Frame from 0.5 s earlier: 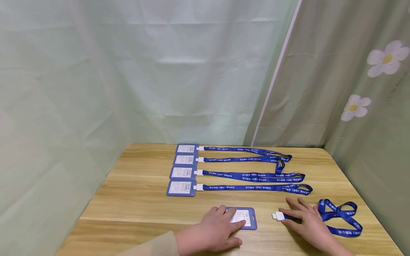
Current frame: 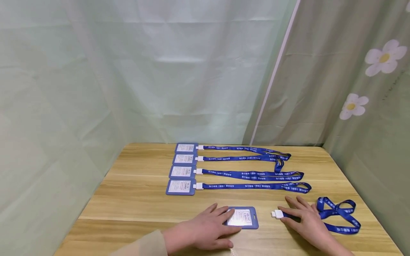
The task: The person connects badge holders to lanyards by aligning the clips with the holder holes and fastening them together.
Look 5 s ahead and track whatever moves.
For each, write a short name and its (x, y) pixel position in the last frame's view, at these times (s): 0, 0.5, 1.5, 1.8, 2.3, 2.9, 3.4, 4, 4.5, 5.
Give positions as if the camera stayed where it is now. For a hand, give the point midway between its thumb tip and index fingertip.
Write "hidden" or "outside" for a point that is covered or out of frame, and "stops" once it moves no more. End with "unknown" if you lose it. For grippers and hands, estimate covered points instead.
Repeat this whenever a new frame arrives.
blue badge holder with white card: (242, 218) (250, 222) (251, 223) (251, 223) (252, 223) (252, 222) (252, 222) (252, 222) (242, 222) (218, 224)
blue lanyard with white clip: (327, 214) (327, 215) (326, 216) (325, 216) (324, 216) (323, 217) (322, 216) (322, 217) (320, 217) (291, 223)
left hand: (234, 238) (240, 238) (237, 223) (235, 222) unknown
right hand: (272, 214) (273, 217) (271, 223) (271, 222) (269, 223) (267, 224) (267, 223) (266, 223) (268, 224) (271, 226)

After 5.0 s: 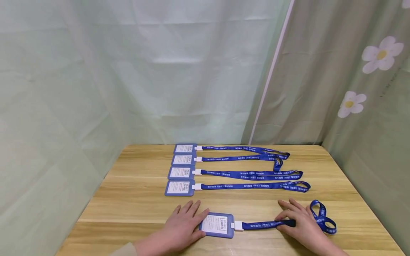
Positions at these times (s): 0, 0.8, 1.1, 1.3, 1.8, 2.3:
blue badge holder with white card: (217, 225) (182, 221) (173, 214) (173, 213) (173, 212) hidden
blue lanyard with white clip: (290, 223) (264, 224) (255, 217) (254, 216) (254, 217) (252, 212)
left hand: (202, 224) (166, 220) (157, 214) (158, 215) (166, 235) unknown
right hand: (270, 226) (271, 226) (271, 222) (272, 220) (282, 234) (284, 226)

